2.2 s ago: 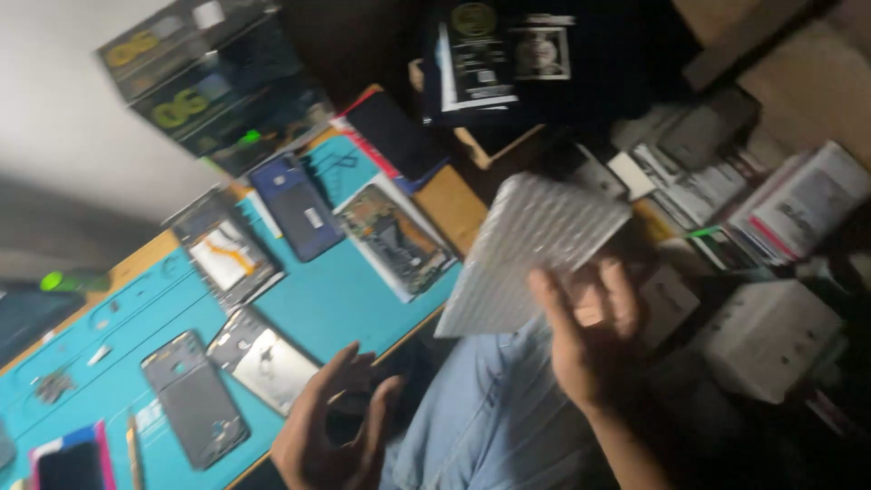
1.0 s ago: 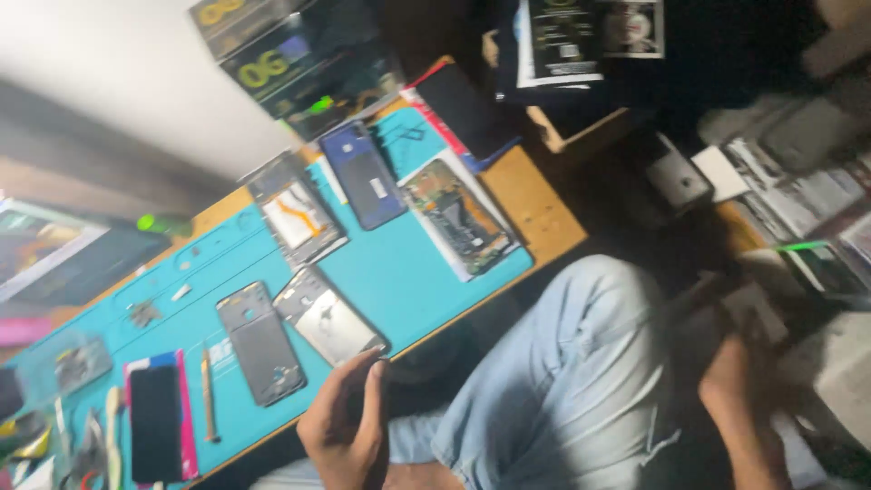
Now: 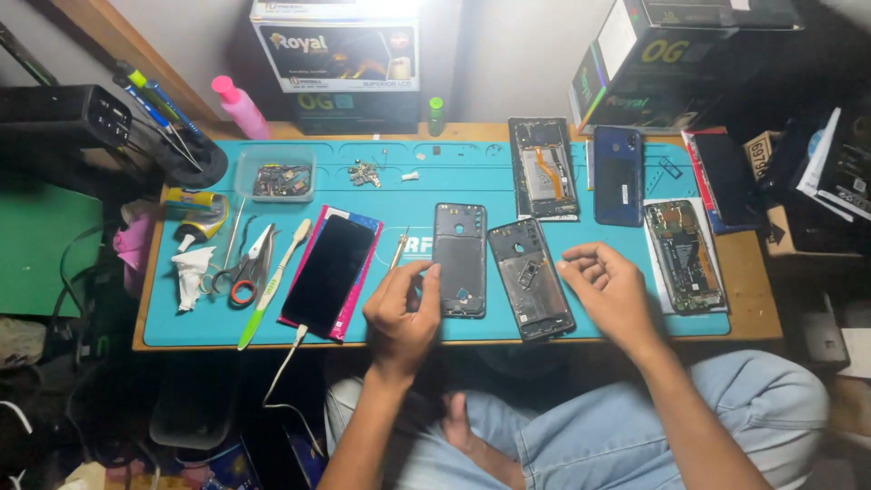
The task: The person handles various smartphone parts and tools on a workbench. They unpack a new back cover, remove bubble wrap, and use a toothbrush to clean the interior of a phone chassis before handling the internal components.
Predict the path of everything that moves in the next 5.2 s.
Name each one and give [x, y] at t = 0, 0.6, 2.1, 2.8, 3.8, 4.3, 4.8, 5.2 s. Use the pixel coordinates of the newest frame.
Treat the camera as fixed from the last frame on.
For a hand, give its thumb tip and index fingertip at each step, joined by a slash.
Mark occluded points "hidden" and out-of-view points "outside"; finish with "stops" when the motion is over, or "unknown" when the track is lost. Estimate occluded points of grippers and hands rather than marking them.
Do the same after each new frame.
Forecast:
opened phone with green circuit board and black battery: [683, 255] [683, 255] [683, 255] [675, 254] [611, 255] [617, 274] [589, 286] [609, 285]
small black phone component with flex cable: hidden hidden hidden [531, 282] [591, 251] [618, 239] [571, 256] [592, 254]
left hand: [434, 267]/[433, 268] [460, 293]/[453, 288] [513, 273]/[513, 266] [534, 293]/[532, 275] [585, 250]/[582, 245] [608, 237]/[609, 235] [554, 249]/[574, 243] [594, 256]/[583, 243]
right hand: [559, 267]/[565, 259] [574, 248]/[572, 247] [582, 282]/[578, 270] [660, 260]/[700, 238] [629, 236]/[618, 213] [632, 249]/[608, 222] [626, 259]/[619, 238] [630, 251]/[602, 239]

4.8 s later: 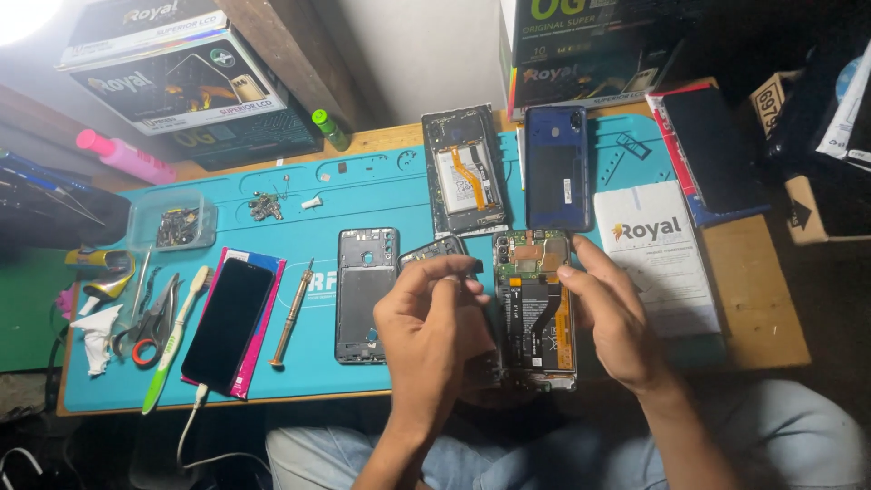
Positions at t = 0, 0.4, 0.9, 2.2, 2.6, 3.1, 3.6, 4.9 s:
small black phone component with flex cable: [474, 286] [509, 278] hidden hidden hidden hidden hidden hidden
left hand: [451, 279]/[477, 269] [507, 282]/[499, 265] [537, 289]/[514, 266] [537, 282]/[511, 262] [519, 273]/[514, 265] [521, 269]/[516, 261] [526, 271]/[517, 262] [479, 281]/[485, 270]
right hand: [571, 274]/[576, 243] [564, 268]/[536, 252] [554, 277]/[523, 234] [548, 276]/[512, 239] [545, 273]/[521, 234] [535, 276]/[525, 228] [543, 269]/[537, 224] [538, 272]/[528, 241]

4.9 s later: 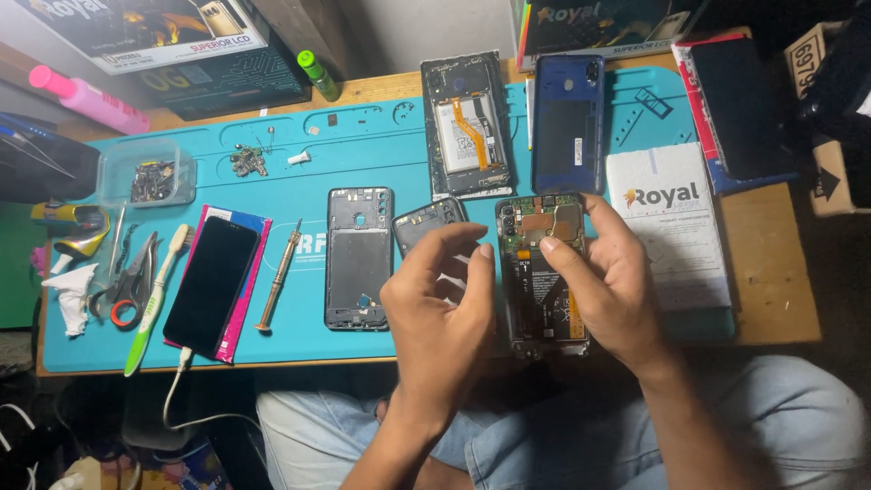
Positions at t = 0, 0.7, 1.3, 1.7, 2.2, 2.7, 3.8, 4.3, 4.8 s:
opened phone with green circuit board and black battery: [544, 276] [541, 281] [541, 281] [540, 281] [541, 289] [537, 288] [441, 258] [444, 270] [554, 235]
crumpled white tissue: [71, 295] [71, 295] [71, 295] [71, 295] [71, 295] [71, 295] [9, 311] [39, 308] outside
left hand: [481, 247]/[488, 235] [497, 249]/[502, 237] [503, 251]/[504, 238] [506, 249]/[504, 235] [498, 240]/[498, 250] [476, 223]/[490, 239] [52, 333]/[36, 326] [56, 335]/[46, 337] outside
right hand: [544, 239]/[535, 205] [536, 241]/[529, 201] [535, 242]/[530, 200] [534, 242]/[527, 208] [533, 246]/[525, 212] [531, 245]/[520, 217] [474, 232]/[458, 205] [471, 230]/[447, 203] [612, 202]/[595, 150]

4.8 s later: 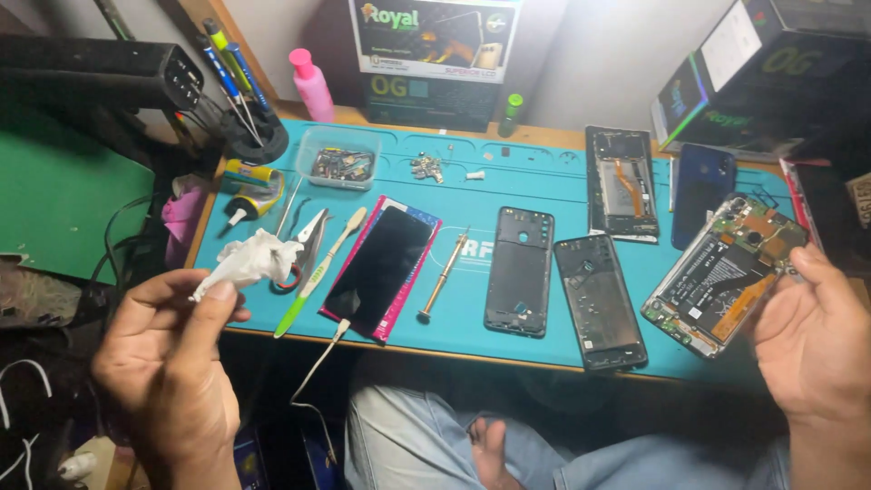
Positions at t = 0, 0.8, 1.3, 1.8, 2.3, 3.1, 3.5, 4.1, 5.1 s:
opened phone with green circuit board and black battery: [723, 275] [732, 271] [721, 307] [720, 295] [762, 301] [764, 293] [762, 290] [779, 289] [779, 289]
crumpled white tissue: [253, 261] [583, 281] [310, 229] [237, 256] stops
small SIM card tray: [581, 271] [581, 271] [581, 271] [581, 271] [581, 271] [581, 271] [581, 271] [646, 290] [651, 292]
left hand: [223, 285]/[202, 276] [540, 293]/[525, 280] [295, 254]/[279, 251] [265, 280]/[240, 270] [587, 341]/[583, 347] [580, 344]/[567, 350] [574, 305]/[562, 300] [644, 296]/[635, 304] [573, 323]/[566, 329]
right hand: [797, 254]/[774, 215] [797, 268]/[761, 225] [759, 282]/[769, 239] [745, 266]/[765, 210] [804, 277]/[807, 226] [809, 265]/[808, 241] [797, 266]/[826, 244] [800, 259]/[813, 236] [631, 314]/[636, 313]

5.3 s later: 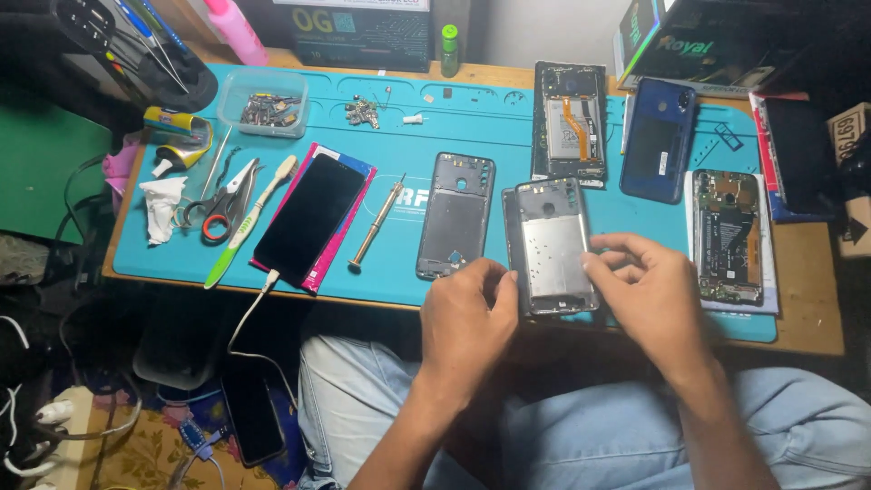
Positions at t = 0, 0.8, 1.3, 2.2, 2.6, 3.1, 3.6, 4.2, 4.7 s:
black phone chassis with silver plate: [555, 246] [554, 232] [558, 224] [564, 231] [573, 220] [575, 222] [589, 246] [586, 235] [584, 228]
left hand: [507, 276]/[504, 280] [510, 279]/[509, 282] [514, 275]/[516, 277] [532, 242]/[536, 252] [547, 240]/[543, 235] [548, 244]/[544, 235] [558, 257]/[560, 246] [566, 265]/[586, 246] [542, 268]/[540, 253]
right hand: [584, 265]/[590, 252] [579, 257]/[584, 245] [591, 249]/[591, 237] [595, 254]/[601, 239] [602, 240]/[608, 226] [862, 428]/[855, 389] [625, 269]/[619, 229] [595, 262]/[588, 234] [588, 232]/[563, 210]

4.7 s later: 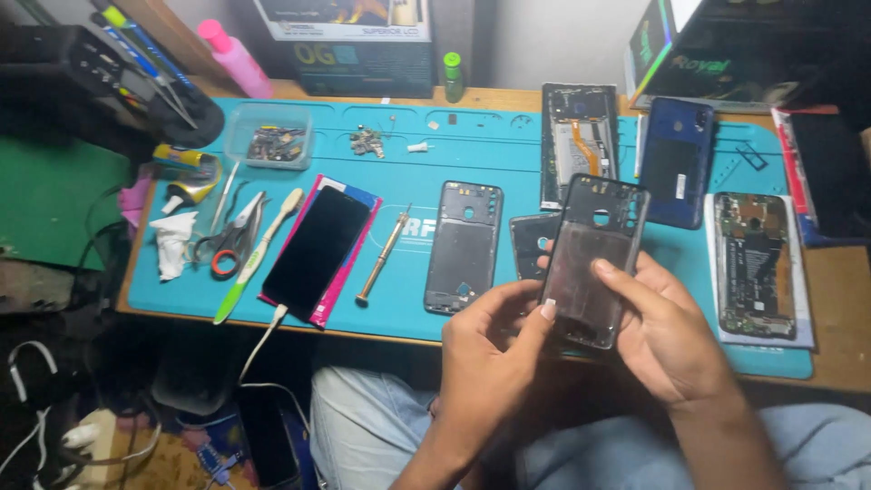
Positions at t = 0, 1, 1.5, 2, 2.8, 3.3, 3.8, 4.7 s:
black phone chassis with silver plate: [593, 261] [599, 205] [648, 214] [631, 221] [642, 216] [664, 208] [662, 212] [588, 268]
green and white toothbrush: [259, 256] [272, 233] [490, 288] [556, 286] [513, 271] [603, 307] [560, 279] [552, 256]
left hand: [550, 304]/[548, 287] [270, 246]/[268, 246] [470, 318]/[486, 277] [549, 318]/[544, 290] [564, 283]/[559, 295] [562, 346]/[585, 314] [525, 315]/[549, 279] [515, 295]/[540, 257]
right hand: [598, 266]/[571, 239] [622, 190]/[570, 175] [627, 223]/[600, 188] [619, 228]/[575, 196] [632, 224]/[594, 185] [643, 217]/[614, 184] [646, 220]/[608, 185] [653, 223]/[546, 249]

